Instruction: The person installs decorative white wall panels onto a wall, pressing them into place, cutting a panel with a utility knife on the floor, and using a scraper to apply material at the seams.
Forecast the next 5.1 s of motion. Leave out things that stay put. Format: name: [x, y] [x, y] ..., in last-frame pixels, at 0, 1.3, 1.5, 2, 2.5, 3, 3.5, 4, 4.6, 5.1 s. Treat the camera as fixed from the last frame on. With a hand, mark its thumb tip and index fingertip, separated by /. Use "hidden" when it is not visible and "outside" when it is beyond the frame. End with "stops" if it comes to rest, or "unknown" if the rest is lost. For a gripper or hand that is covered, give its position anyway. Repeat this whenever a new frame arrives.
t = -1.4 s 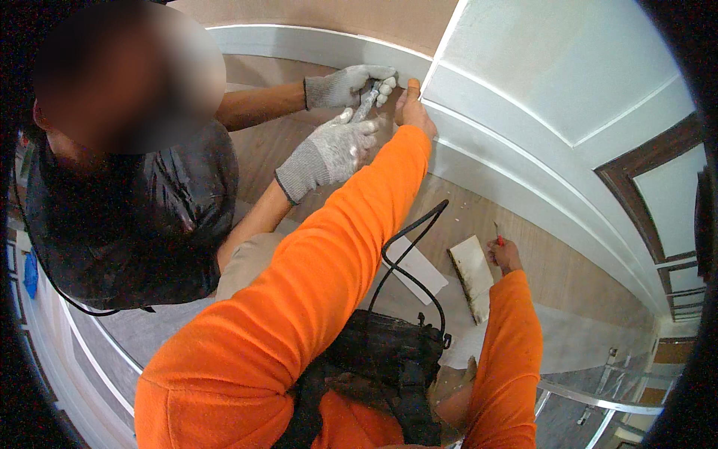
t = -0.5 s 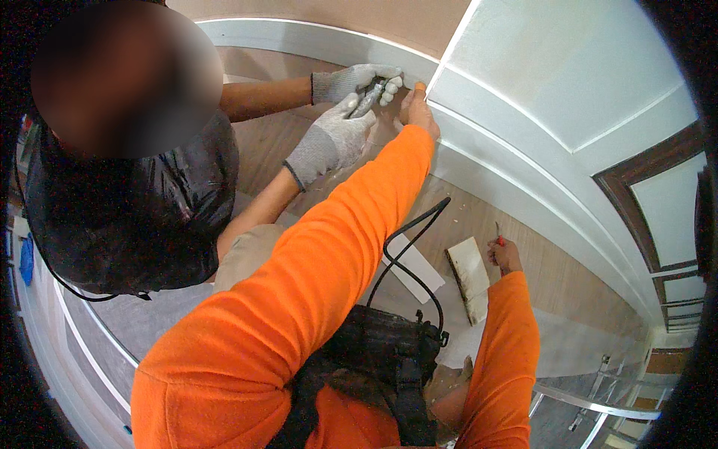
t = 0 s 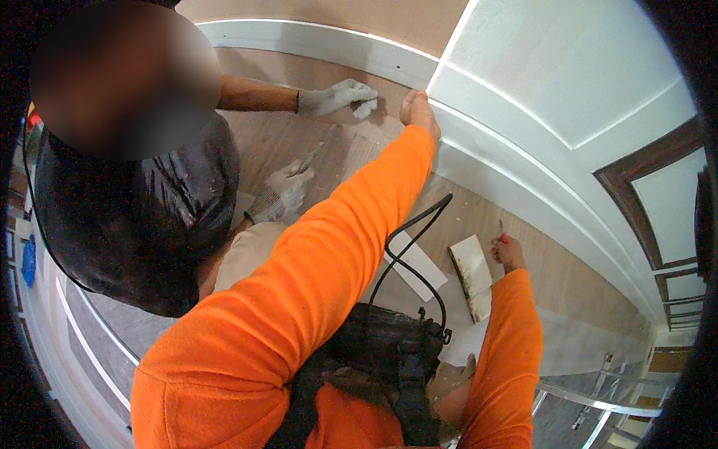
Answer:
left hand: [419, 89]/[420, 89] [373, 33]/[365, 55] [369, 34]/[367, 51] [366, 38]/[374, 52] [368, 28]/[376, 39] [379, 29]/[383, 40] [425, 115]/[421, 99] [429, 114]/[428, 111] [412, 70]/[381, 58] [403, 115]/[393, 107]

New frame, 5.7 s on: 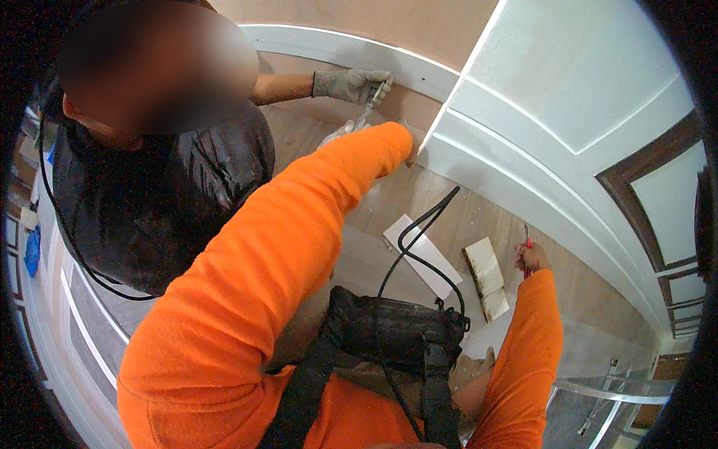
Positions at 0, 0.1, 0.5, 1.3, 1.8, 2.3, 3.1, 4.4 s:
red-handled utility knife: [528, 242] [527, 241] [523, 237] [524, 238] [519, 234] [519, 231] [511, 225] [511, 226]
left hand: [409, 164]/[409, 156] [407, 165]/[407, 156] [399, 164]/[400, 155] [414, 177]/[413, 170] [409, 175]/[408, 168] [524, 112]/[514, 119] [277, 108]/[304, 121] [282, 132]/[309, 162]
right hand: [517, 244]/[517, 249] [515, 243]/[516, 248] [513, 241]/[512, 244] [514, 242]/[514, 245] [510, 237]/[510, 242] [512, 237]/[513, 244] [503, 231]/[505, 236] [501, 232]/[502, 238]

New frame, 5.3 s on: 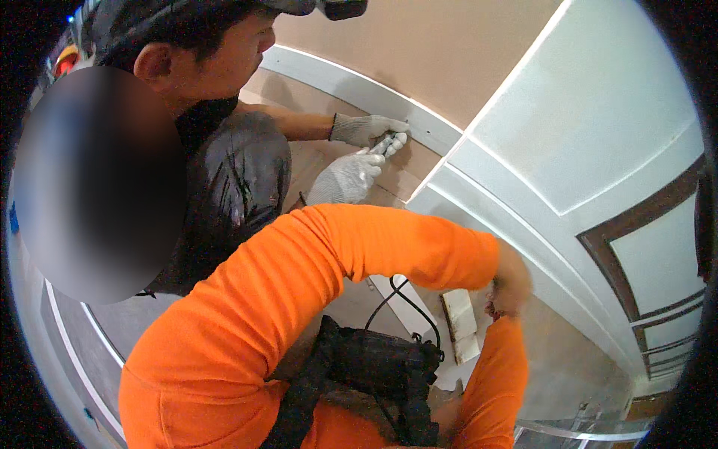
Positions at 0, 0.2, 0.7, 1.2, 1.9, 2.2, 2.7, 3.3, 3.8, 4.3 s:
red-handled utility knife: [495, 315] [498, 285] [507, 302] [501, 296] [501, 293] [501, 292] [504, 296] [503, 293] stops
left hand: [511, 313]/[505, 301] [446, 264]/[447, 251] [448, 251]/[441, 241] [428, 234]/[421, 222] [426, 235]/[422, 225] [425, 233]/[422, 222] [427, 236]/[422, 222] [425, 234]/[420, 220] stops
right hand: [488, 290]/[487, 294] [492, 295]/[491, 296] [497, 303]/[496, 305] [493, 298]/[491, 300] [493, 296]/[491, 298] [493, 295]/[491, 297] [493, 297]/[491, 299] [492, 295]/[491, 296] stops

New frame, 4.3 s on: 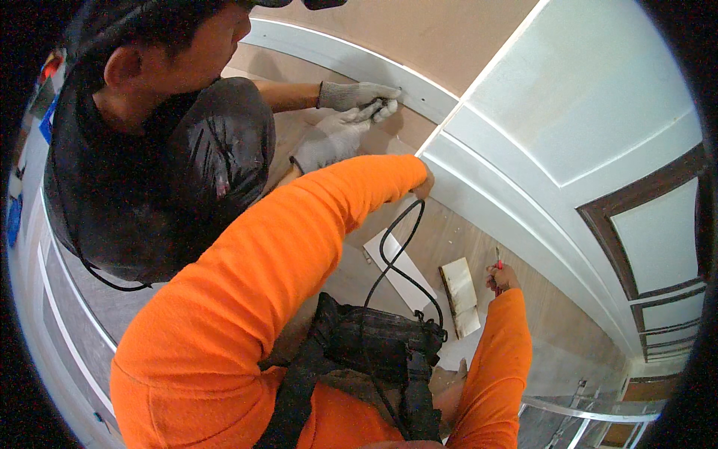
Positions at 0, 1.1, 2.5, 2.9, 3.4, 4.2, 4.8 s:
red-handled utility knife: [499, 264] [497, 265] [484, 255] [499, 261] [488, 254] [491, 260] [493, 264]
right hand: [488, 266]/[488, 268] [494, 250]/[493, 257] [478, 262]/[479, 266] [486, 262]/[487, 267] stops

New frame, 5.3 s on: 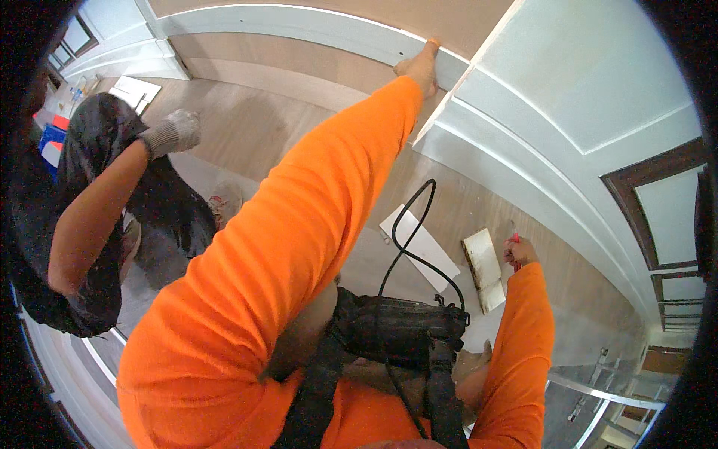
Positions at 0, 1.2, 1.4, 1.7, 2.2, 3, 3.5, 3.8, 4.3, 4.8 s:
red-handled utility knife: [515, 238] [464, 226] [449, 215] [474, 222] [481, 241] [481, 231] [486, 235] [493, 241] [493, 240] [506, 256]
left hand: [447, 52]/[426, 61] [366, 109]/[355, 98] [363, 64]/[334, 48] [381, 67]/[355, 34] [395, 72]/[398, 31] [379, 127]/[378, 123] [381, 131]/[380, 129] [394, 134]/[392, 132] [386, 132]/[383, 131] [378, 133]/[377, 132]
right hand: [509, 245]/[509, 247] [454, 233]/[458, 232] [447, 224]/[449, 222] [467, 231]/[473, 227] [473, 247]/[475, 247] [476, 245]/[480, 237] [479, 246]/[479, 246] [487, 252]/[487, 251] [484, 249]/[485, 249] [478, 250]/[479, 248]

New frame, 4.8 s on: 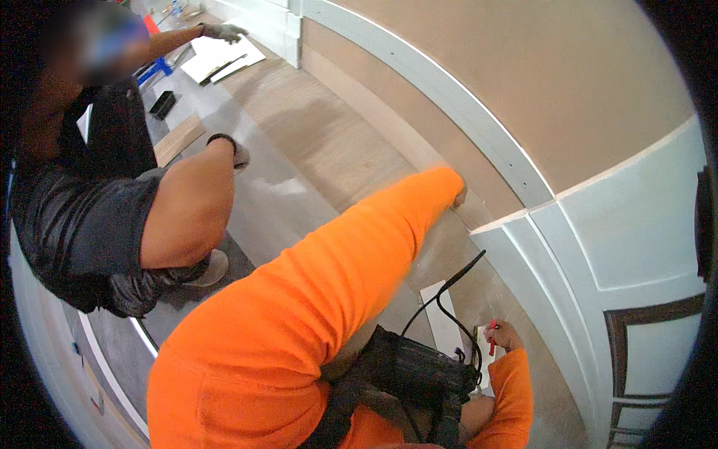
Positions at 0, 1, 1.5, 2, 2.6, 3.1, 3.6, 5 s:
red-handled utility knife: [495, 327] [480, 307] [482, 309] [480, 308] [477, 301] [480, 305] [486, 311] [480, 312]

